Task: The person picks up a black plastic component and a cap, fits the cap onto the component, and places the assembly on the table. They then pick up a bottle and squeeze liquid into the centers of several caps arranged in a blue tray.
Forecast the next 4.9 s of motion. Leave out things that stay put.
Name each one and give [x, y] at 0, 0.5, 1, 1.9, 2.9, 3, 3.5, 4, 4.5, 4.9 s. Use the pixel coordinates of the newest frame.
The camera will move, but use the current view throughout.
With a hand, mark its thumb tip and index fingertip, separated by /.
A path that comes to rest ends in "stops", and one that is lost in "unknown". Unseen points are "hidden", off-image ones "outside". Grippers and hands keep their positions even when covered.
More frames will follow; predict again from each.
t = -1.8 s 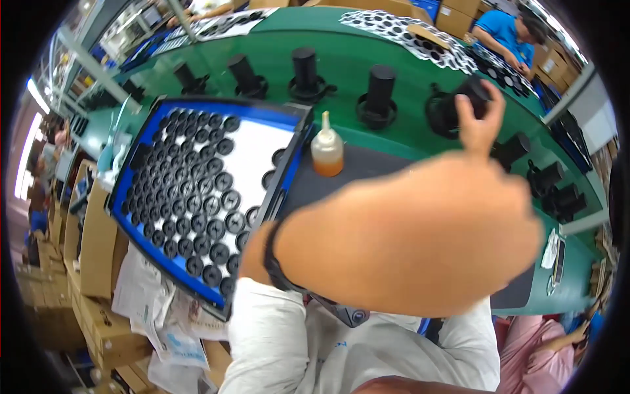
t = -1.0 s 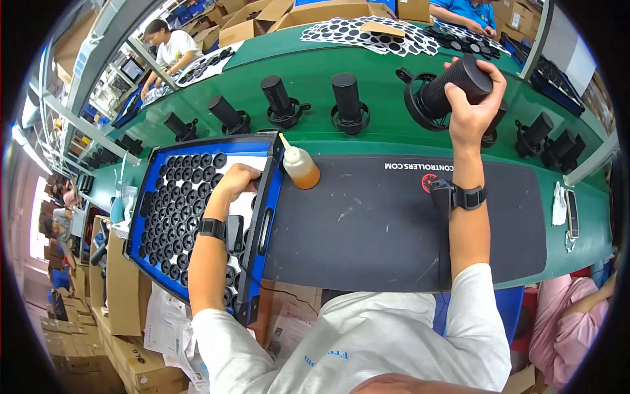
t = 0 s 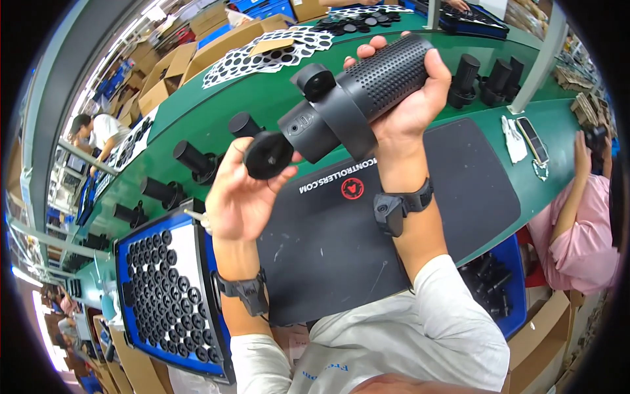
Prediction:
black cylindrical microphone housing: [354, 98] [354, 99] [341, 108] [340, 104] [366, 160] [372, 125] [397, 88] stops
black cylindrical microphone housing: [246, 128] [246, 128] [246, 128] [246, 128] [246, 128] [246, 128] [246, 128] [316, 95] [340, 78] [340, 78]
left hand: [231, 166]/[263, 133] [272, 175]/[254, 127] [299, 178]/[256, 141] [295, 169]/[263, 135] [177, 192]/[160, 160] [180, 201]/[164, 167] [234, 205]/[217, 161] [289, 291]/[288, 246] [206, 252]/[206, 245] [202, 261]/[208, 266]
right hand: [436, 52]/[397, 34] [420, 50]/[387, 40] [412, 49]/[375, 41] [400, 54]/[374, 46] [370, 121]/[346, 128] [379, 90]/[356, 96] [366, 55]/[368, 44] [292, 90]/[306, 64] [327, 59]/[339, 38] [326, 57]/[339, 35]

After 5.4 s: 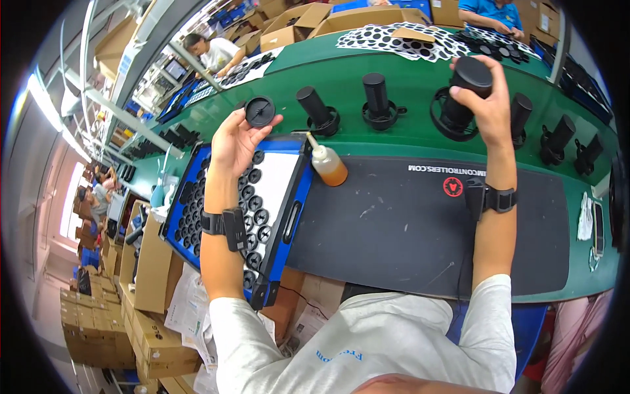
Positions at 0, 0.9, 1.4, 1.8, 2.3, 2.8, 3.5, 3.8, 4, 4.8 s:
black cylindrical microphone housing: [463, 97] [492, 104] [486, 107] [481, 110] [473, 115] [458, 174] [514, 121] stops
black cylindrical microphone housing: [378, 100] [378, 100] [378, 100] [378, 100] [378, 100] [378, 100] [378, 100] [392, 111] [376, 87] [458, 107]
round black plastic cap: [260, 111] [424, 104] [424, 112] [428, 114] [422, 118] hidden hidden hidden hidden hidden
left hand: [242, 111]/[260, 107] [396, 107]/[419, 95] [419, 120]/[422, 95] [435, 136]/[422, 94] [428, 134]/[417, 97] [357, 93]/[360, 73] [351, 103]/[345, 72] [401, 119]/[389, 70] [384, 132]/[375, 81] [261, 203]/[252, 189]
right hand: [458, 87]/[470, 59] [547, 94]/[527, 68] [542, 91]/[517, 67] [548, 97]/[522, 69] [539, 100]/[514, 71] [464, 146]/[450, 143] [492, 74]/[502, 68] [423, 98]/[436, 82] [434, 78]/[453, 61] [468, 82]/[479, 60]

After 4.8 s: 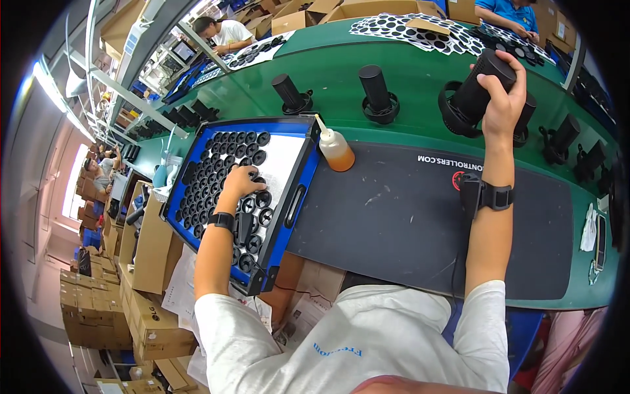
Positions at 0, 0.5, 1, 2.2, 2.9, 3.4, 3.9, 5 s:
black cylindrical microphone housing: [477, 92] [488, 94] [495, 97] [481, 93] [490, 95] [477, 100] [459, 158] [504, 108]
black cylindrical microphone housing: [377, 94] [377, 94] [377, 94] [377, 94] [377, 94] [377, 94] [377, 94] [429, 95]
round black plastic cap: hidden hidden [245, 170] [425, 114] [433, 121] [427, 138] hidden hidden
left hand: [263, 187]/[254, 171] [264, 187]/[253, 181] [253, 174]/[240, 167] [408, 94]/[430, 93] [434, 118]/[437, 100] [418, 105]/[436, 116] [350, 65]/[374, 70] [380, 137]/[387, 95]
right hand: [482, 74]/[495, 53] [488, 74]/[498, 52] [492, 72]/[501, 51] [546, 91]/[522, 65] [565, 119]/[541, 70] [544, 97]/[511, 59] [485, 141]/[462, 134] [430, 84]/[444, 65]

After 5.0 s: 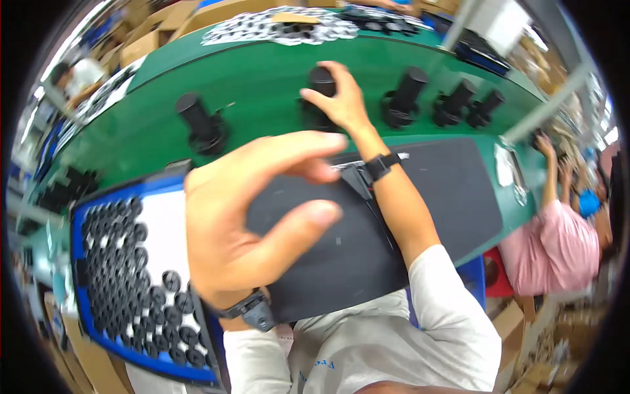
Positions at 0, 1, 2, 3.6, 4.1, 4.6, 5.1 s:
black cylindrical microphone housing: [320, 97] [399, 85] [466, 101] [405, 123] [393, 163] [408, 98] [414, 94]
black cylindrical microphone housing: [202, 123] [202, 123] [202, 123] [202, 123] [202, 123] [202, 123] [249, 101]
round black plastic cap: hidden [150, 269] [388, 138] hidden hidden hidden hidden
left hand: [340, 216]/[329, 140] [172, 281]/[152, 264] [396, 168]/[381, 109] [343, 147]/[313, 81] [200, 102]/[198, 57] [183, 116]/[183, 70] [251, 113]/[231, 79]
right hand: [324, 85]/[341, 60] [379, 58]/[414, 28] [517, 98]/[492, 65] [454, 78]/[423, 65] [426, 135]/[399, 127] [424, 71]/[417, 68] [269, 108]/[279, 76]

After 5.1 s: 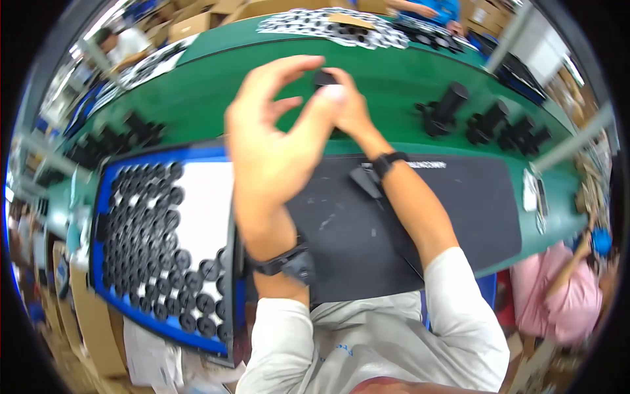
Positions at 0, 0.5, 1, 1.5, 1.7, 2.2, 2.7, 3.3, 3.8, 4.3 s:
black cylindrical microphone housing: [325, 84] [431, 100] [447, 116] [423, 119] [445, 114] [493, 121] [470, 114] [466, 118] [470, 120] [471, 125]
round black plastic cap: [209, 270] [209, 270] [209, 270] [203, 272] [184, 252] [395, 139] [398, 123] [401, 135] [390, 132] [395, 137]
left hand: [330, 93]/[313, 63] [446, 216]/[452, 154] [184, 279]/[185, 247] [207, 286]/[203, 253] [196, 263]/[179, 226] [405, 134]/[393, 106] [384, 113]/[380, 84] [435, 165]/[405, 100] [431, 160]/[402, 96] [436, 167]/[402, 98]
right hand: [321, 100]/[332, 72] [407, 81]/[439, 54] [416, 86]/[441, 50] [396, 96]/[419, 54] [429, 86]/[444, 54] [516, 98]/[493, 81] [510, 99]/[487, 82] [522, 108]/[498, 85] [527, 118]/[499, 85] [529, 126]/[507, 89]

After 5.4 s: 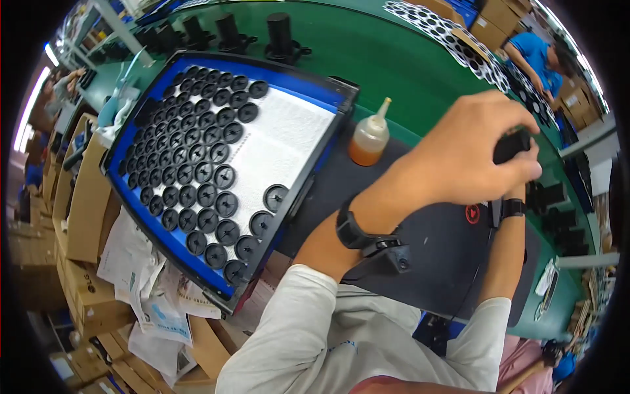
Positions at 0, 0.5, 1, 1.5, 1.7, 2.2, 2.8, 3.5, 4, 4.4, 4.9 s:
black cylindrical microphone housing: [512, 148] [497, 143] stops
blue tray of black caps: [219, 163] [219, 163] [219, 163] [203, 171] [205, 166] [200, 173] [195, 175] [205, 189] [220, 157] [225, 154] [224, 165]
squeeze bottle of amber glue: [369, 139] [369, 139] [369, 139] [369, 139] [369, 139] [369, 139] [369, 139] [369, 139] [369, 139] [364, 127] [436, 114]
left hand: [531, 176]/[529, 135] [524, 184]/[534, 146] outside/[406, 372] [181, 240]/[180, 222] [183, 239]/[171, 219] [193, 265]/[167, 241] [195, 287]/[159, 252] [171, 329]/[169, 298] [181, 276]/[190, 254] [206, 233]/[215, 211] [177, 273]/[177, 259]
right hand: [534, 141]/[520, 128] [531, 143]/[534, 134] [429, 155]/[432, 141] [284, 176]/[318, 138] [275, 170]/[325, 135] [295, 191]/[329, 148] [286, 203]/[321, 160] [254, 208]/[299, 170] [359, 168]/[379, 131] [341, 151]/[359, 117] [405, 136]/[409, 100]

